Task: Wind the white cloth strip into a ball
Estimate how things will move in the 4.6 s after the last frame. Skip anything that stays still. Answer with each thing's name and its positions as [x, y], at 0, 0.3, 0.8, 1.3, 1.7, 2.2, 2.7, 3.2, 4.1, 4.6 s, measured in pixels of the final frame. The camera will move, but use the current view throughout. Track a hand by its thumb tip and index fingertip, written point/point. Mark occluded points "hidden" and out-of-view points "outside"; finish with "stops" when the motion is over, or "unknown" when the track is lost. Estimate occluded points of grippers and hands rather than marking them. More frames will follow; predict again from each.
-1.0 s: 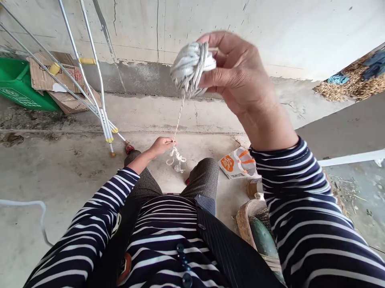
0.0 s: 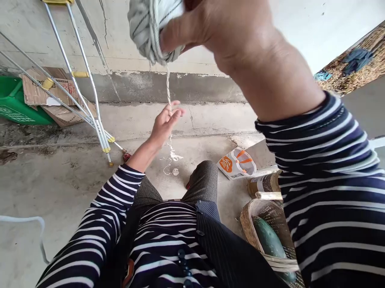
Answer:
ball of white cloth strip: [156, 26] [184, 72] [183, 134] [187, 65] [201, 57] [191, 64] [178, 74] [227, 56] [207, 68] [202, 91]
left hand: [177, 114]/[179, 110] [182, 131]/[182, 138] [171, 122]/[173, 132] [177, 150]/[176, 150] [172, 152]/[172, 152] [162, 147]/[164, 150] [174, 149]/[173, 147] [164, 146]/[163, 145] [160, 141]/[164, 145] unknown
right hand: [154, 52]/[162, 12] [183, 83]/[178, 64] [191, 136]/[179, 125] [194, 80]/[190, 53] [198, 69]/[212, 45] unknown

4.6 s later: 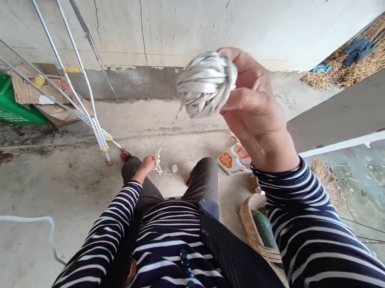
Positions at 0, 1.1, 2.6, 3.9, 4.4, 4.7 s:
ball of white cloth strip: [206, 84] [187, 115] [184, 146] [208, 129] [214, 128] [207, 137]
right hand: [207, 102]/[215, 69] [187, 123]/[191, 101] [184, 155]/[189, 139] [210, 133]/[213, 124] [219, 135]/[212, 117] [216, 145]/[208, 125]

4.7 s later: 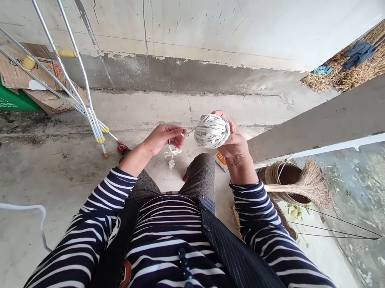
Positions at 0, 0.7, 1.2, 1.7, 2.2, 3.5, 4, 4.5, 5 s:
ball of white cloth strip: [212, 131] [197, 131] [181, 140] [158, 125] [139, 104] [171, 122] [191, 114] [194, 133] [184, 140]
left hand: [186, 130]/[186, 135] [184, 139]/[186, 120] [181, 150]/[186, 129] [163, 132]/[160, 115] [141, 102]/[141, 93] [177, 126]/[171, 108] [173, 146]/[170, 150] [175, 132]/[178, 127] [184, 143]/[183, 129]
right hand: [221, 140]/[213, 119] [194, 138]/[203, 126] [182, 147]/[185, 134] [202, 130]/[200, 133] [196, 149]/[196, 148] [169, 135]/[163, 112] [189, 120]/[192, 104] [190, 140]/[192, 126] [178, 146]/[181, 134]

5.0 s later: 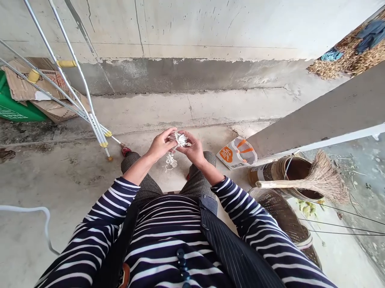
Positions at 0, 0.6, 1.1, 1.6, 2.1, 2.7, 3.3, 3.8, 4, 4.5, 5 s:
ball of white cloth strip: [180, 140] [177, 140] [171, 141] [168, 135] [164, 129] [175, 133] [177, 131] [183, 142] [186, 138] [186, 143] [170, 146]
left hand: [180, 143]/[179, 129] [180, 141]/[176, 140] [176, 146]/[172, 136] unknown
right hand: [175, 146]/[177, 134] [173, 147]/[175, 133] [172, 144]/[174, 137] [184, 133]/[185, 139] [175, 135]/[173, 128] [176, 133]/[175, 128] [178, 139]/[172, 127] [189, 145]/[175, 130] [191, 141]/[180, 131] [188, 146]/[185, 135] [170, 152]/[170, 139]

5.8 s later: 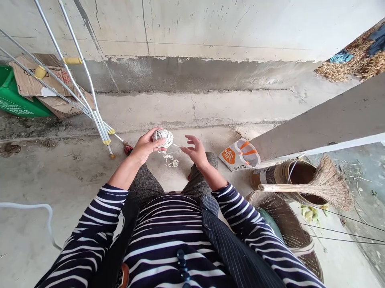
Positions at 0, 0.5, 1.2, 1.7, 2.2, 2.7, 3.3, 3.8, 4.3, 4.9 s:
ball of white cloth strip: [163, 138] [174, 140] [183, 134] [189, 137] [177, 145] [171, 146] [169, 137] [180, 134] [193, 129] [206, 130]
left hand: [168, 140]/[165, 130] [172, 136]/[174, 131] [176, 143]/[176, 146] [167, 144]/[170, 142] [181, 152]/[179, 136] [174, 152]/[176, 139] [174, 136]/[171, 130] [171, 133]/[172, 129] [177, 142]/[177, 144] [165, 133]/[165, 137]
right hand: [178, 149]/[183, 138] [170, 146]/[173, 134] [186, 132]/[183, 128] [190, 137]/[190, 130] [175, 148]/[179, 142] [178, 148]/[177, 141] [170, 150]/[174, 131] [179, 133]/[177, 128] [197, 128]/[189, 123] [210, 129]/[201, 124]

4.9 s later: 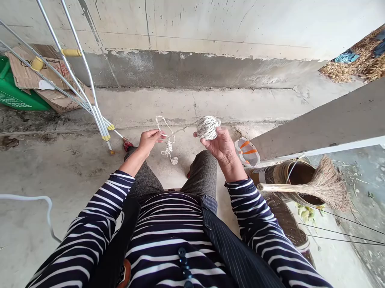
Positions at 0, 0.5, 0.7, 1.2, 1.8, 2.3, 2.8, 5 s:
ball of white cloth strip: [208, 128] [187, 125] [196, 122] [197, 128] [233, 118] [230, 112] [250, 104] [179, 135]
left hand: [166, 131]/[165, 135] [181, 150]/[183, 151] [180, 155]/[181, 152] [176, 147]/[175, 140] [159, 138]/[160, 140] [164, 127]/[166, 132] [148, 132]/[150, 135] [179, 140]/[190, 134]
right hand: [212, 127]/[203, 123] [191, 129]/[182, 113] [199, 122]/[193, 112] [202, 129]/[191, 118] [237, 116]/[233, 112] [238, 109]/[234, 107] [259, 102]/[251, 100] [176, 129]/[172, 132]

